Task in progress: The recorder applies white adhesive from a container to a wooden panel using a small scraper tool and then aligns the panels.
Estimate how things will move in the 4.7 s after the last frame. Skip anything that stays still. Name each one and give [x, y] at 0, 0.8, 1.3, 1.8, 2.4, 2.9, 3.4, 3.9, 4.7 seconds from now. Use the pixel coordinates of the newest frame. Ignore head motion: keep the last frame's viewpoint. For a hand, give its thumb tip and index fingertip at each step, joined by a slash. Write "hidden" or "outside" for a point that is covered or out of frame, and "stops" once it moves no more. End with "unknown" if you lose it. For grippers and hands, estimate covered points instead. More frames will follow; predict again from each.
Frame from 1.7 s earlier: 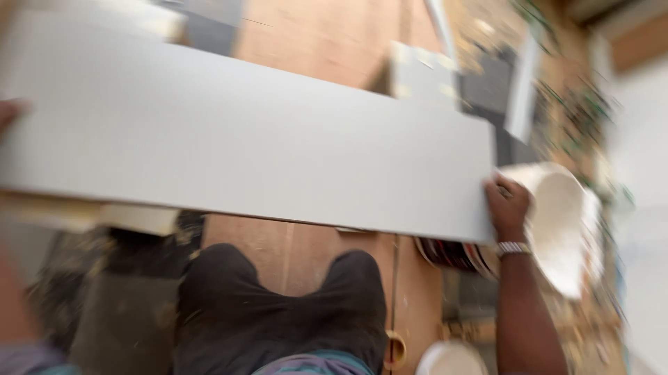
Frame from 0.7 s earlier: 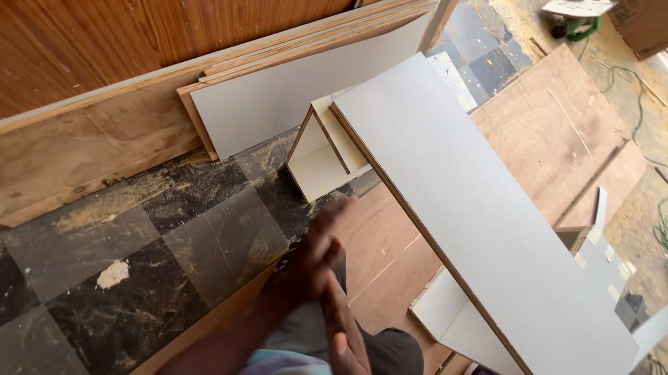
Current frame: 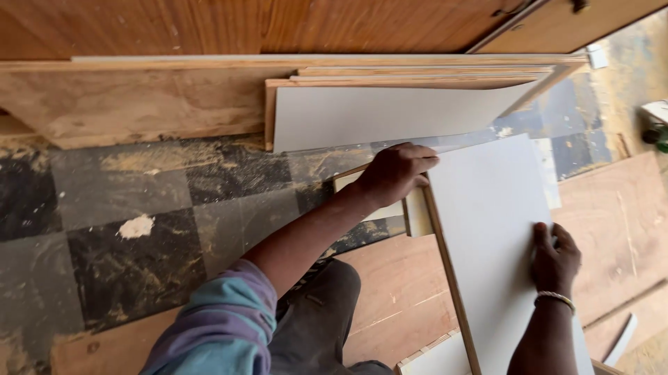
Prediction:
left hand: [428, 185]/[437, 162] [299, 108]/[285, 77] [286, 114]/[280, 84] [288, 117]/[288, 88] [286, 113]/[299, 75] [285, 114]/[301, 83] [286, 114]/[301, 85] [286, 117]/[300, 83] [289, 114]/[286, 96]
right hand: [535, 224]/[540, 228] [538, 228]/[562, 220] [536, 226]/[557, 219] [537, 227]/[551, 222] stops

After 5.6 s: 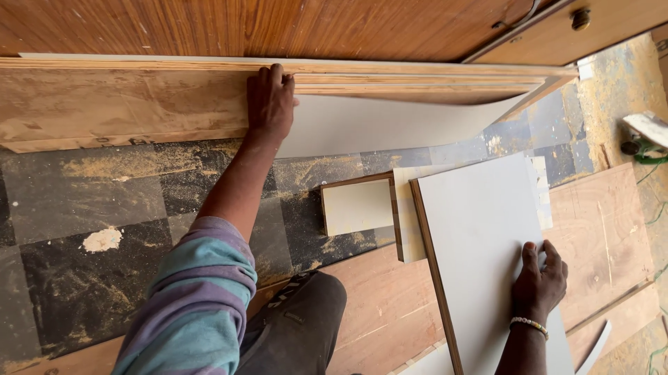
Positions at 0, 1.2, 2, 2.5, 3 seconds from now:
left hand: [296, 101]/[286, 76] [297, 114]/[291, 95] [283, 90]/[282, 78] [242, 113]/[234, 103] [275, 267]/[303, 278]
right hand: [530, 244]/[545, 244] [527, 239]/[542, 240] [525, 240]/[540, 239] [530, 245]/[554, 242] outside/[382, 349]

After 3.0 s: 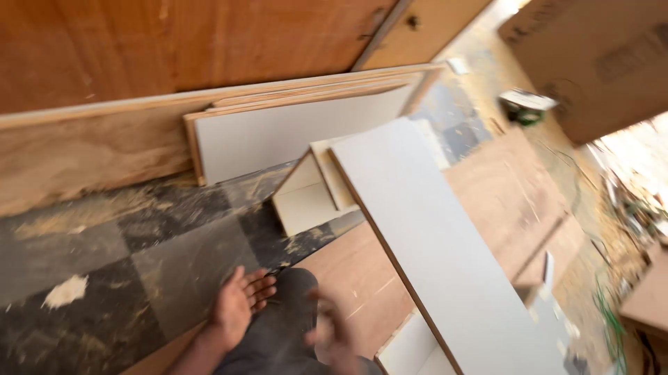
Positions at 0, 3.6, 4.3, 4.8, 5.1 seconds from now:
right hand: [325, 330]/[336, 295] outside [467, 345]/[508, 357] outside [483, 328]/[517, 343]

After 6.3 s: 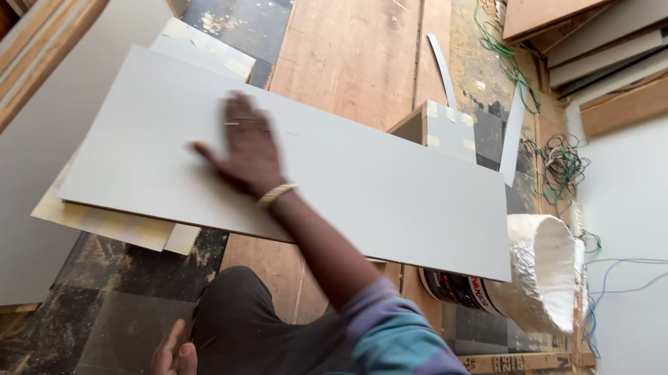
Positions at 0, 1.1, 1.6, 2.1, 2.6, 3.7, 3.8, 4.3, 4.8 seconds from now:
roll of masking tape: outside outside outside outside outside [396, 361] [410, 342] outside [455, 327]
left hand: [186, 335]/[179, 324] [188, 316]/[174, 300] [286, 180]/[258, 131] [345, 172]/[320, 130] [422, 199]/[406, 158] [276, 325]/[281, 314] [314, 338]/[308, 315] outside/[413, 367] [483, 268]/[473, 269]
right hand: [199, 149]/[233, 99] [274, 152]/[293, 119] [435, 202]/[464, 187] [437, 202]/[465, 188] [466, 228]/[488, 209] outside/[399, 371] [411, 365]/[411, 358] outside [491, 330]/[486, 310]

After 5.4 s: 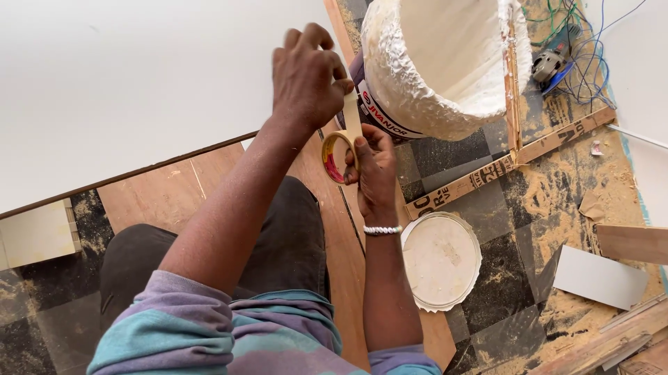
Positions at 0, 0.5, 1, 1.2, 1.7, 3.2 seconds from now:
roll of masking tape: [340, 157] [335, 175] [330, 190] [329, 195] [189, 281] [297, 161]
left hand: [348, 82]/[337, 77] [352, 95]/[343, 59] [345, 91]/[344, 61] [343, 92]/[343, 65] [175, 275]/[169, 249] [313, 106]/[291, 102]
right hand: [359, 137]/[361, 128] [337, 109]/[331, 109] [334, 116]/[339, 108] [332, 183]/[331, 188] [192, 287]/[209, 224] [314, 144]/[319, 128]

